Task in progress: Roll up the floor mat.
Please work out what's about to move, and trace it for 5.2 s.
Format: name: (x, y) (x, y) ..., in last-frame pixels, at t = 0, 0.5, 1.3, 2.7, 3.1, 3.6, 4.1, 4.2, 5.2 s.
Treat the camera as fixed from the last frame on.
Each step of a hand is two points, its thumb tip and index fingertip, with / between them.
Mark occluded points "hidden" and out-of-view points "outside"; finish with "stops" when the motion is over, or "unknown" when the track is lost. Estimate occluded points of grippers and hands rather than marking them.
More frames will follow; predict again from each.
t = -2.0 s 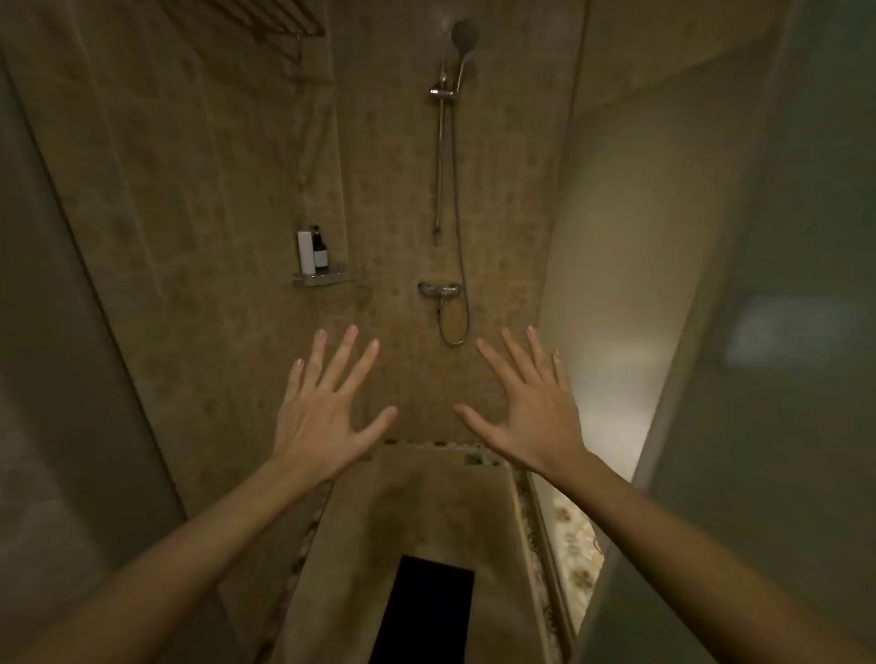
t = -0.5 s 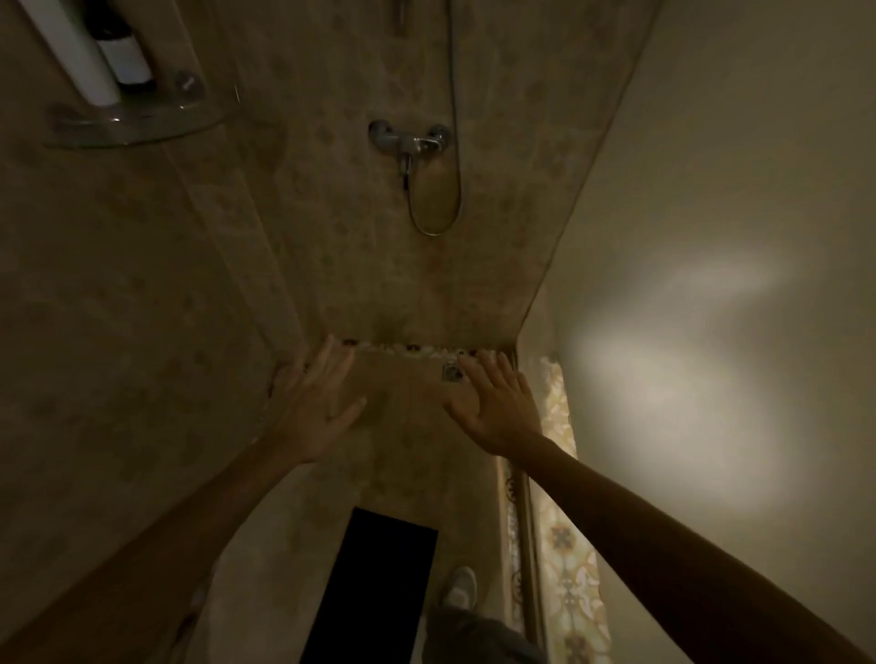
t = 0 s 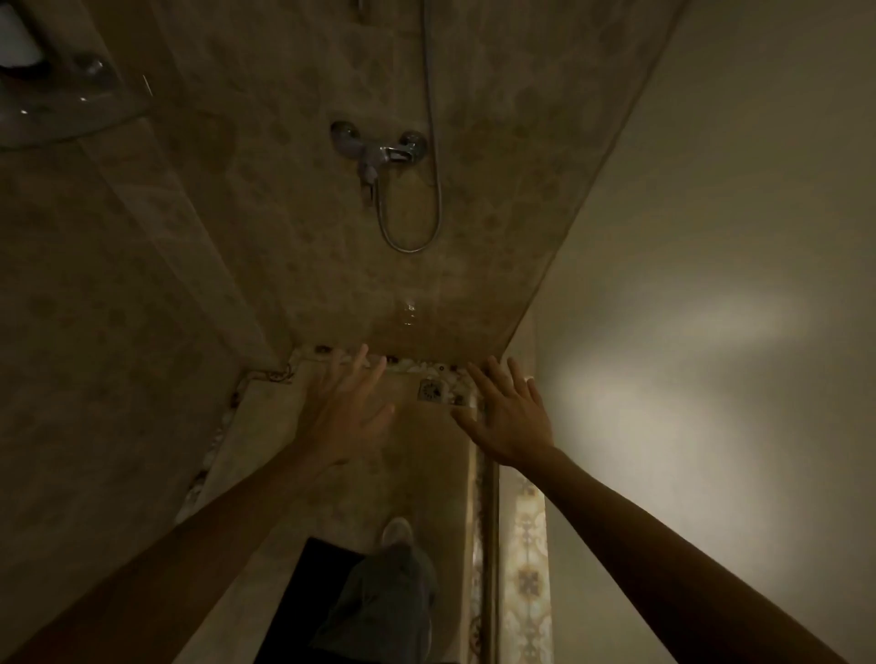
black rubber floor mat: (301, 609) (301, 609) (301, 609) (321, 638) (324, 635) (321, 637) (322, 641) stops
left hand: (392, 407)/(379, 362) (353, 364)/(322, 336) (199, 521)/(156, 564) (368, 556)/(358, 571) (380, 566)/(367, 576) (367, 566)/(346, 573) (368, 567)/(349, 580) (358, 569)/(347, 579) (356, 572)/(341, 576)
right hand: (455, 403)/(473, 359) (396, 346)/(390, 302) (216, 459)/(170, 469) (328, 540)/(328, 558) (326, 549)/(329, 559) (310, 558)/(315, 566) (313, 549)/(315, 565) (314, 550)/(316, 565) (323, 564)/(323, 575)

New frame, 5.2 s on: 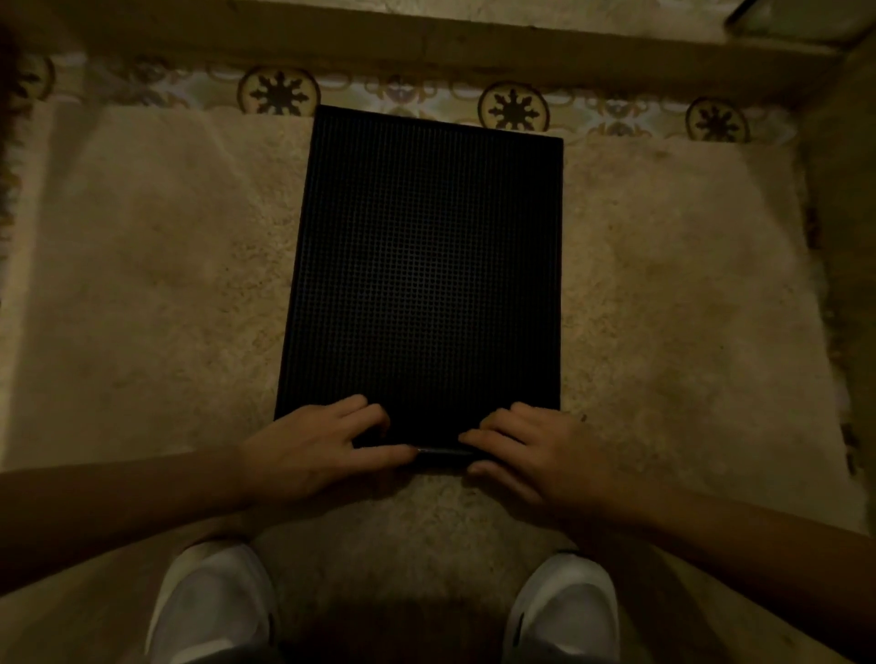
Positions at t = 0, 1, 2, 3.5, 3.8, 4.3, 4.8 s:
black rubber floor mat: (428, 283) (430, 274) (427, 259) (431, 225) (432, 222) (433, 214) (433, 199)
left hand: (367, 455)/(412, 437) (387, 433)/(414, 406) (420, 402)/(398, 362) (421, 290)/(392, 291) (433, 273)/(402, 258) (419, 236)/(390, 234) (435, 215)/(401, 214)
right hand: (474, 458)/(465, 427) (474, 413)/(477, 395) (453, 395)/(458, 370) (453, 275)/(472, 281) (460, 245)/(473, 257) (456, 230)/(473, 240) (457, 215)/(482, 212)

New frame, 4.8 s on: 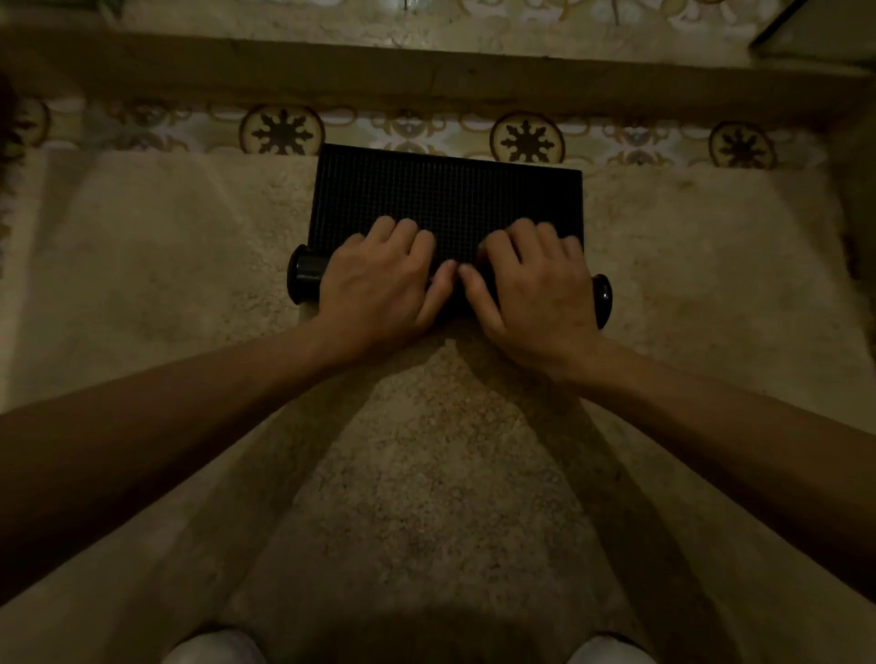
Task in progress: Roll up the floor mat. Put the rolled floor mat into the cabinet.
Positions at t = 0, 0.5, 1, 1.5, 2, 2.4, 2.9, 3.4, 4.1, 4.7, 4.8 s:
black rubber floor mat: (449, 244) (453, 234) (453, 219) (458, 202) (458, 187) (462, 174) (459, 184) (464, 190) hidden hidden hidden
left hand: (450, 261)/(413, 258) (447, 260)/(411, 236) (439, 215)/(396, 191) (443, 160)/(400, 167) (435, 155)/(402, 158) (440, 107)/(414, 141) (437, 202)/(425, 143) (418, 223)/(426, 149) unknown
right hand: (474, 260)/(500, 254) (486, 210)/(502, 232) (483, 196)/(504, 202) (501, 173)/(515, 176) (502, 172)/(514, 165) (490, 146)/(507, 130) (501, 227)/(512, 154) (506, 232)/(513, 166) unknown

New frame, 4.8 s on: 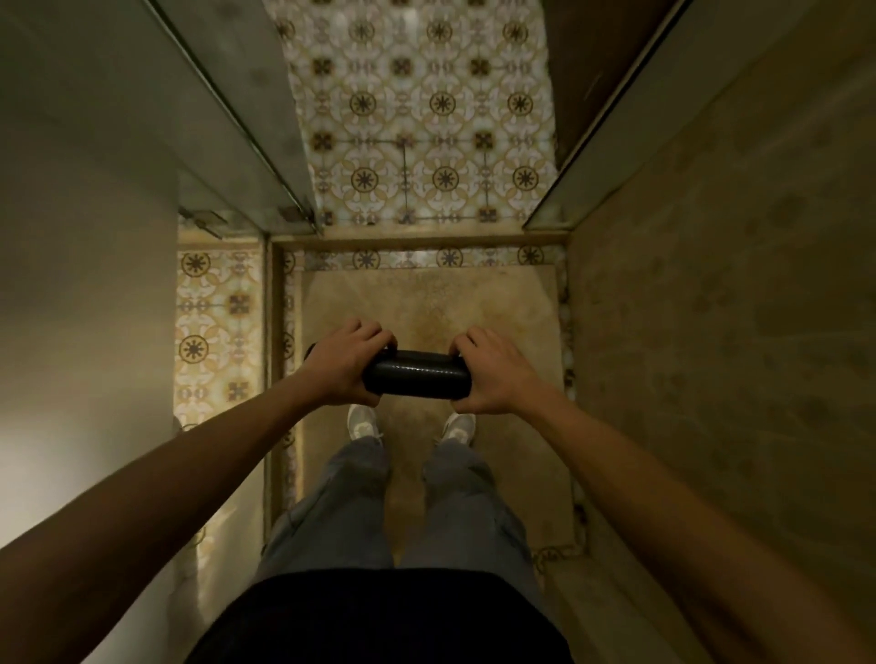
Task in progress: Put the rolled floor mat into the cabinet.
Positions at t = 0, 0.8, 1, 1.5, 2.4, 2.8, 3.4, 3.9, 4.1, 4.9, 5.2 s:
black rubber floor mat: (412, 374) (449, 235) (435, 157) outside outside outside outside outside outside outside outside
left hand: (378, 403)/(390, 351) (409, 269)/(413, 216) (400, 187)/(401, 139) (369, 16)/outside outside outside outside outside outside outside outside
right hand: (454, 406)/(456, 360) (496, 264)/(488, 214) (480, 181)/(471, 136) outside outside outside outside outside outside outside outside

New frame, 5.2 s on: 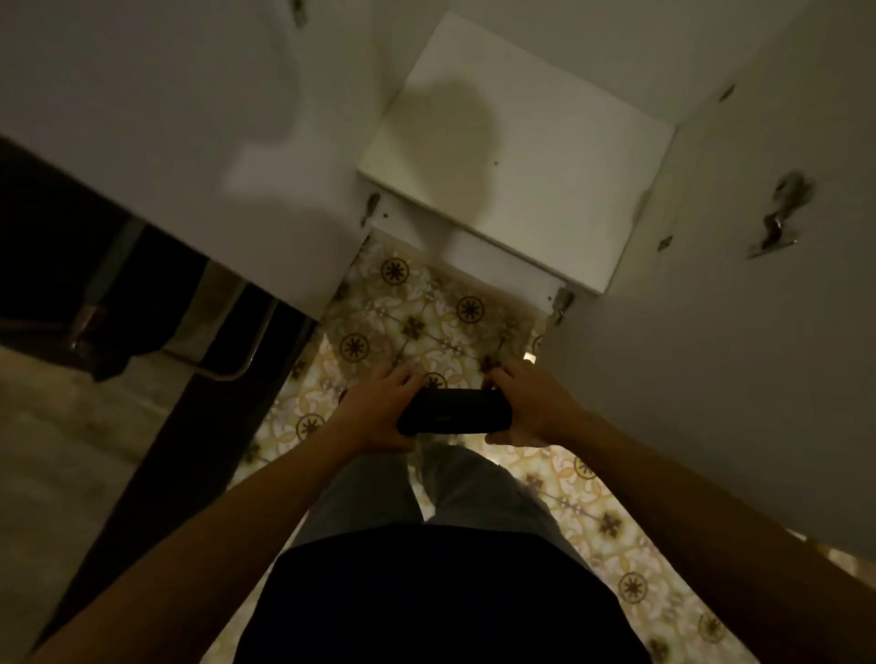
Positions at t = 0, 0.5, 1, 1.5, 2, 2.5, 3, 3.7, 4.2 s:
black rubber floor mat: (450, 411) (418, 323) (422, 311) (421, 296) (427, 246) (426, 235) (434, 229) (425, 233) (423, 234)
left hand: (419, 446)/(422, 383) (387, 333)/(404, 301) (402, 315)/(412, 294) (403, 301)/(414, 280) (407, 251)/(418, 228) (404, 238)/(417, 212) (404, 225)/(420, 204) (395, 237)/(417, 208) (396, 239)/(418, 209)
right hand: (485, 446)/(486, 390) (429, 349)/(448, 326) (434, 330)/(444, 310) (433, 315)/(438, 293) (440, 267)/(444, 244) (436, 254)/(442, 227) (454, 251)/(456, 224) (448, 260)/(454, 229) (447, 267)/(456, 231)

